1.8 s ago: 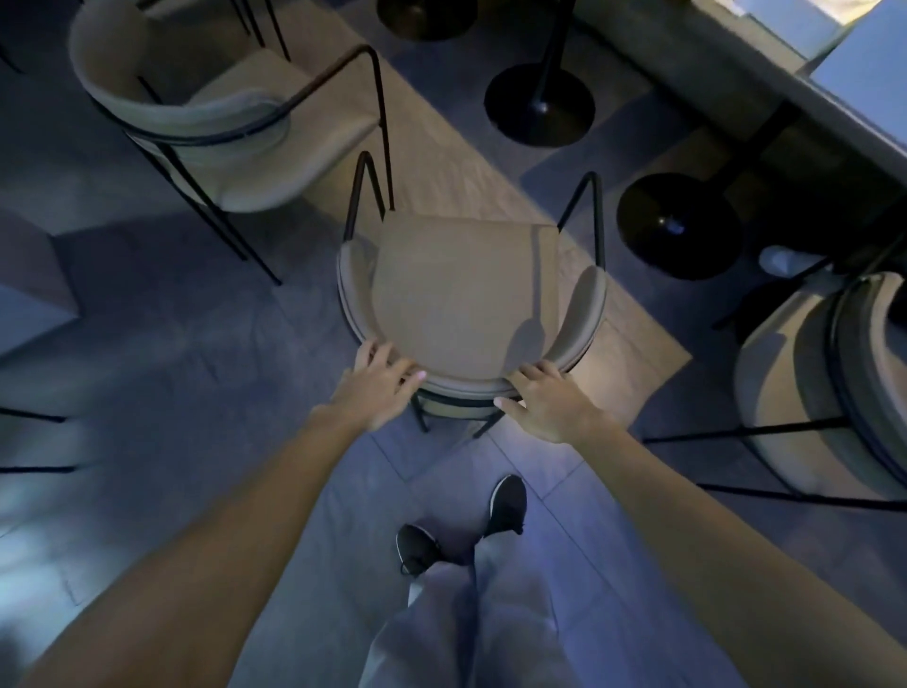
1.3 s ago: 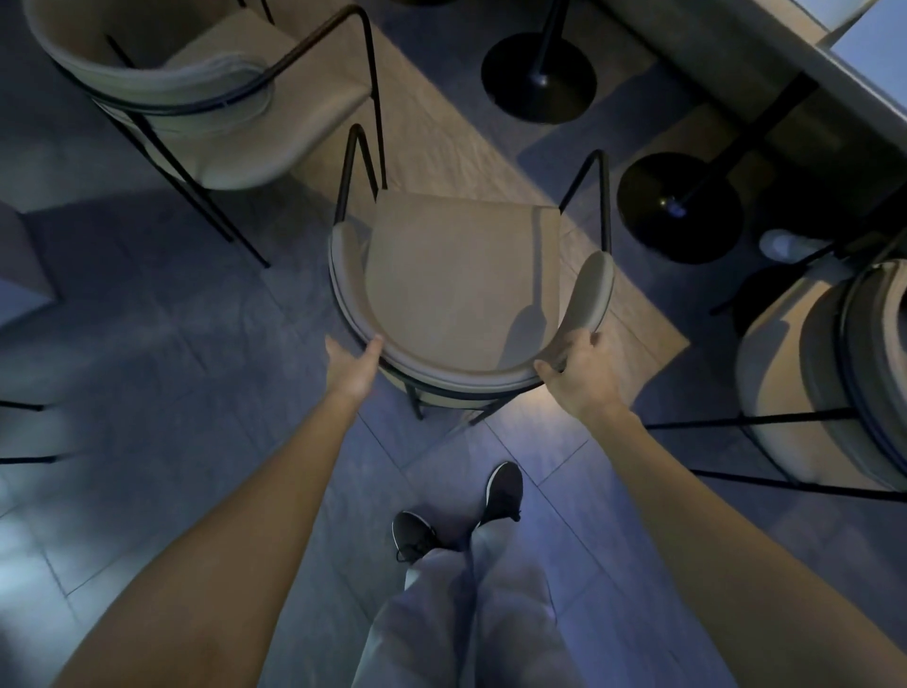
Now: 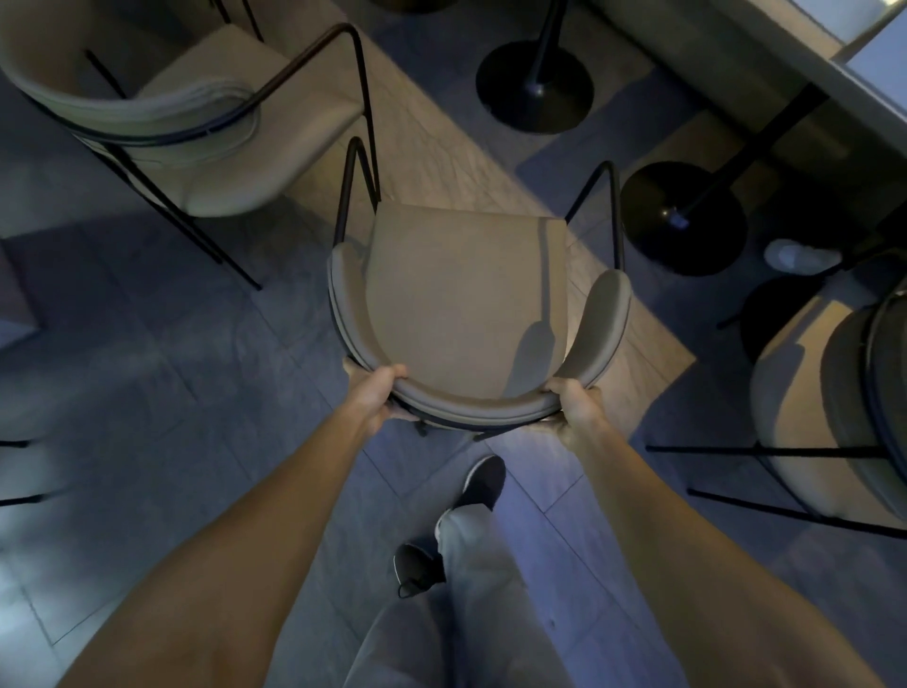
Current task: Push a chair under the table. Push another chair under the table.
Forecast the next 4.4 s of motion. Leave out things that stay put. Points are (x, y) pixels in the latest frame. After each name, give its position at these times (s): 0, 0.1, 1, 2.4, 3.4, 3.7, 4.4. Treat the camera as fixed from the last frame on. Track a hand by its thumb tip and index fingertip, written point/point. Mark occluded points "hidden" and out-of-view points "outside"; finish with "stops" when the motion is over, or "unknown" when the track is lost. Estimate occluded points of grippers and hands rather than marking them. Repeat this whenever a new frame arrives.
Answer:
beige padded chair with black metal frame: (471, 312) (475, 300) (494, 147) (530, 48) (530, 66) stops
beige padded chair with black metal frame: (206, 121) (206, 121) (206, 121) (206, 121) (206, 121) (206, 121) (225, 117)
left hand: (408, 374)/(389, 364) (411, 353)/(391, 346) (446, 155)/(432, 155) (492, 18)/(487, 3) (401, 14)/(393, 22) (220, 13)/(226, 24) outside
right hand: (541, 392)/(554, 387) (544, 374)/(555, 372) (555, 183)/(563, 197) (584, 53)/(596, 71) (484, 19)/(497, 46) (338, 15)/(360, 40) (126, 66)/(177, 112)

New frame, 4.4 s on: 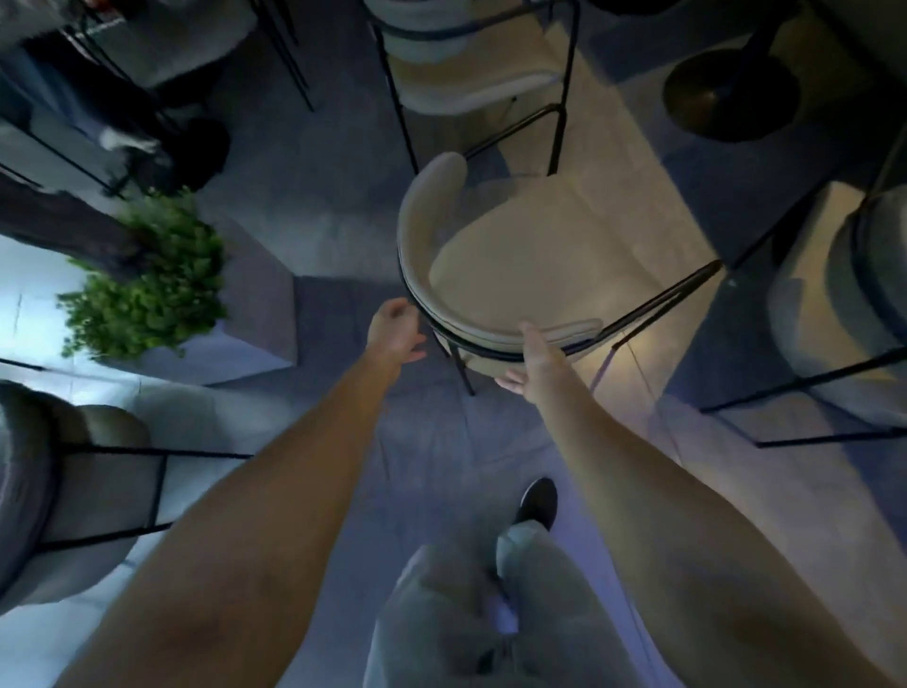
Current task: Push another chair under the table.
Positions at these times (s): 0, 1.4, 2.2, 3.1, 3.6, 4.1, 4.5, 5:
beige padded chair with black metal frame: (524, 270) (547, 279) (609, 215) (694, 149) (725, 140) (745, 131) (757, 129) (758, 132)
left hand: (413, 307)/(412, 301) (430, 262)/(435, 264) (545, 169)/(543, 168) (664, 59)/(642, 70) (704, 51)/(686, 49) (738, 34)/(711, 50) (750, 38)/(713, 48) (756, 40)/(706, 58)
right hand: (518, 320)/(531, 344) (473, 314)/(485, 324) (596, 214)/(598, 228) (707, 105)/(704, 127) (760, 80)/(755, 118) (788, 72)/(780, 111) (812, 66)/(802, 107) (819, 68)/(809, 111)

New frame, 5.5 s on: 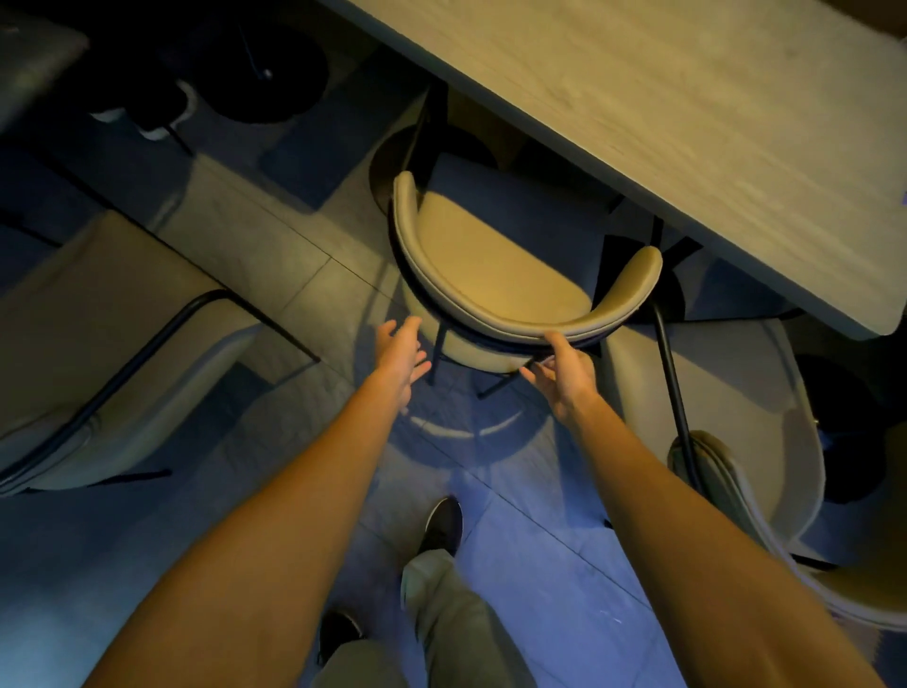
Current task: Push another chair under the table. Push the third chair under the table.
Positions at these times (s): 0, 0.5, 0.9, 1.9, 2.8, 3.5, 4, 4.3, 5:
beige padded chair with black metal frame: (510, 270) (492, 278) stops
beige padded chair with black metal frame: (106, 355) (106, 355) (106, 355) (158, 343) (191, 330) (247, 282) (280, 242) (299, 218) (340, 190)
left hand: (420, 319)/(404, 324) (73, 455)/(103, 450) outside outside outside outside (26, 230)/(51, 238) (56, 182)/(75, 192) (115, 119)/(128, 129)
right hand: (538, 331)/(544, 349) (301, 425)/(325, 412) (26, 497)/(49, 491) outside outside (35, 354)/(75, 362) (106, 273)/(128, 287) (125, 222)/(166, 246) (165, 164)/(206, 195)

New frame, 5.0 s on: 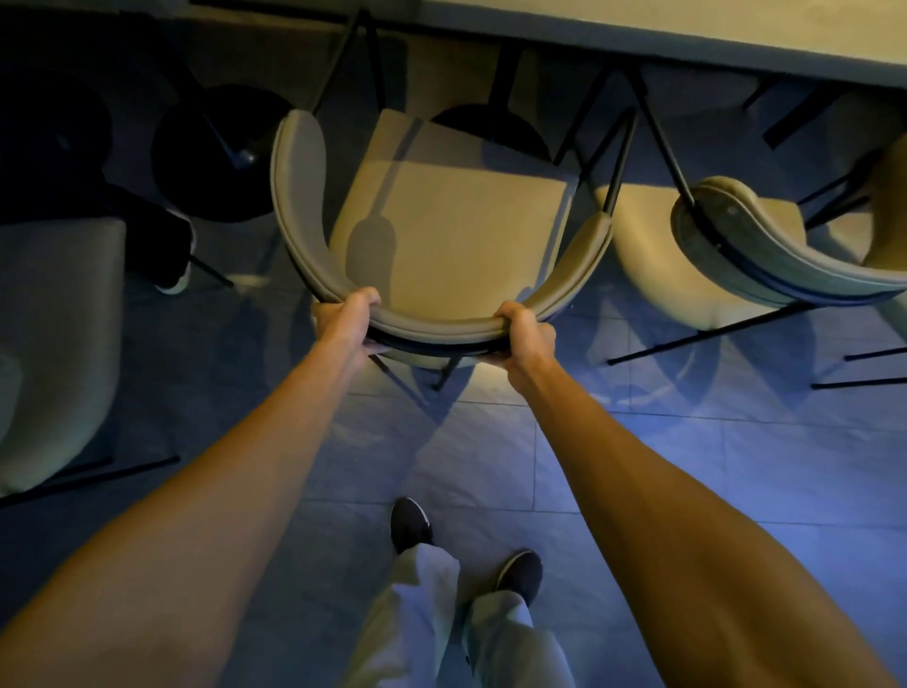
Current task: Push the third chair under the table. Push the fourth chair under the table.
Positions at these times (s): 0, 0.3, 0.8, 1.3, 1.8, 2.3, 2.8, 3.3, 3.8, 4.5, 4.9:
left hand: (383, 299)/(358, 301) (372, 289)/(344, 289) (369, 289)/(343, 297) (520, 263)/(506, 271) outside outside outside outside outside outside outside
right hand: (491, 316)/(504, 321) (482, 310)/(502, 317) (481, 310)/(493, 318) (721, 324)/(707, 323) outside outside outside outside outside outside outside

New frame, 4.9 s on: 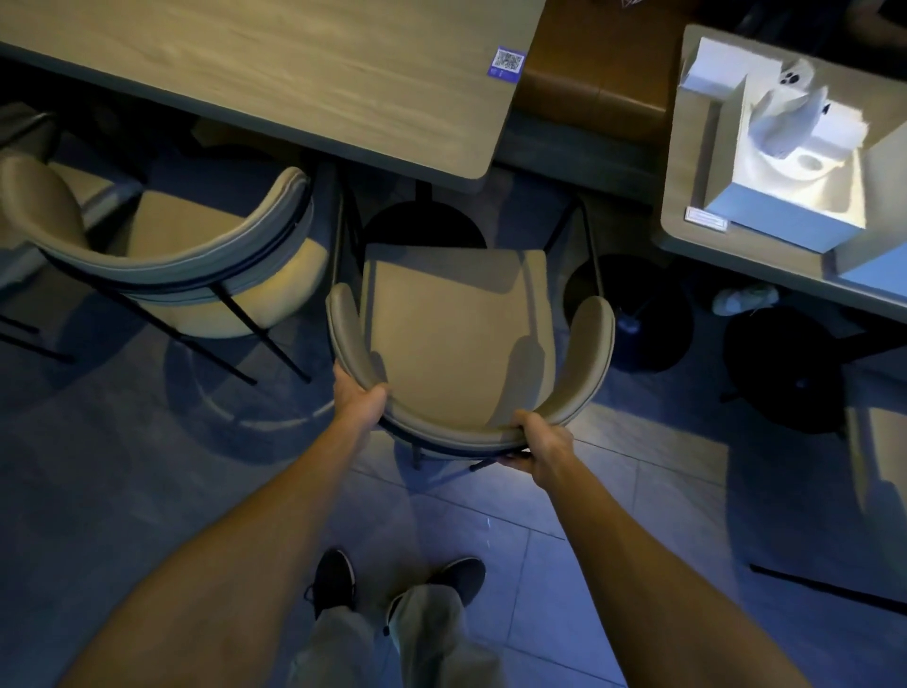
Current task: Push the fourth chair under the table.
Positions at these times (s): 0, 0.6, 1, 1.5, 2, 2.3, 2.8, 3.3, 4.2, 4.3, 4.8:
beige padded chair with black metal frame: (461, 348) (437, 350) (429, 351) (422, 355) (428, 354) (427, 353) (424, 352) (422, 355) stops
left hand: (388, 390)/(349, 360) (340, 375)/(310, 340) (328, 373)/(299, 337) (313, 371)/(279, 338) (321, 376)/(286, 349) (319, 374)/(286, 350) (311, 375)/(276, 349) (309, 380)/(279, 358) (313, 378)/(284, 352) (314, 378)/(281, 350) (292, 420)/(294, 410)
right hand: (503, 426)/(520, 427) (467, 429)/(475, 432) (452, 433)/(461, 437) (435, 441)/(443, 443) (445, 440)/(453, 440) (447, 440)/(453, 439) (440, 442)/(445, 438) (438, 450)/(444, 448) (439, 452)/(446, 450) (439, 453)/(448, 451) (425, 453)/(440, 474)

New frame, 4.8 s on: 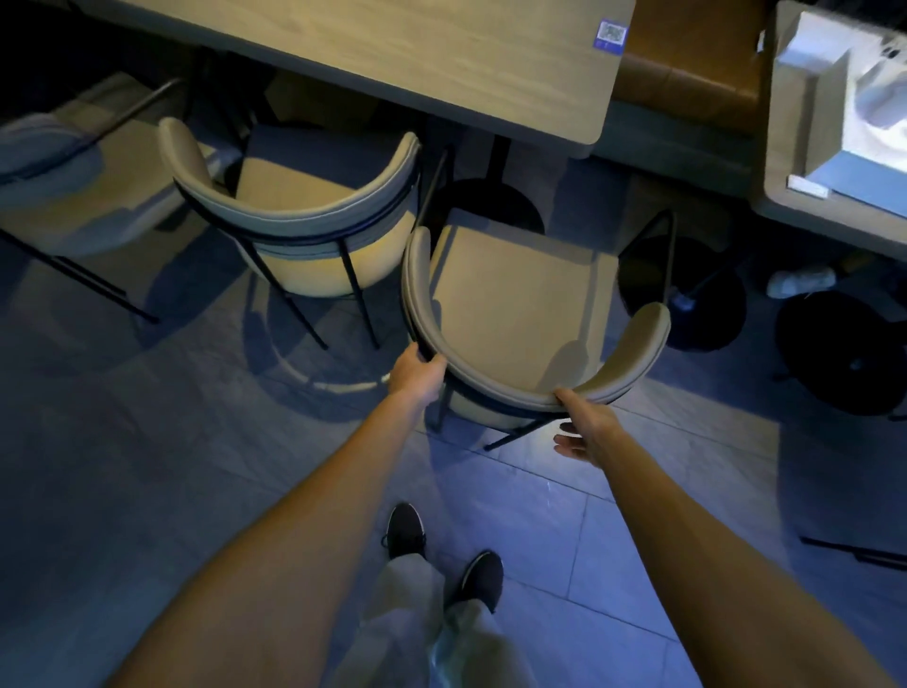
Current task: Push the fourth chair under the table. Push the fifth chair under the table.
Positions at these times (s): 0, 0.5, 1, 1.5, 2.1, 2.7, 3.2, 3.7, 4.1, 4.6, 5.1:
beige padded chair with black metal frame: (305, 206) (305, 206) (305, 206) (305, 206) (297, 191) (283, 195) (276, 219) (275, 232) (272, 242) stops
left hand: (440, 354)/(433, 349) (365, 366)/(346, 335) (174, 270)/(181, 256) (205, 202)/(185, 207) (232, 193)/(214, 209) (206, 207)/(200, 210) (188, 237)/(187, 235) (171, 249)/(173, 244) (168, 258)/(165, 253) (170, 266)/(158, 258) (162, 263)/(144, 253)
right hand: (553, 391)/(560, 413) (482, 372)/(482, 395) (319, 307)/(313, 327) (315, 203)/(338, 234) (323, 208)/(350, 229) (304, 231)/(316, 244) (283, 265)/(299, 279) (268, 288)/(291, 301) (259, 295)/(292, 313) (265, 303)/(291, 319) (269, 303)/(299, 323)

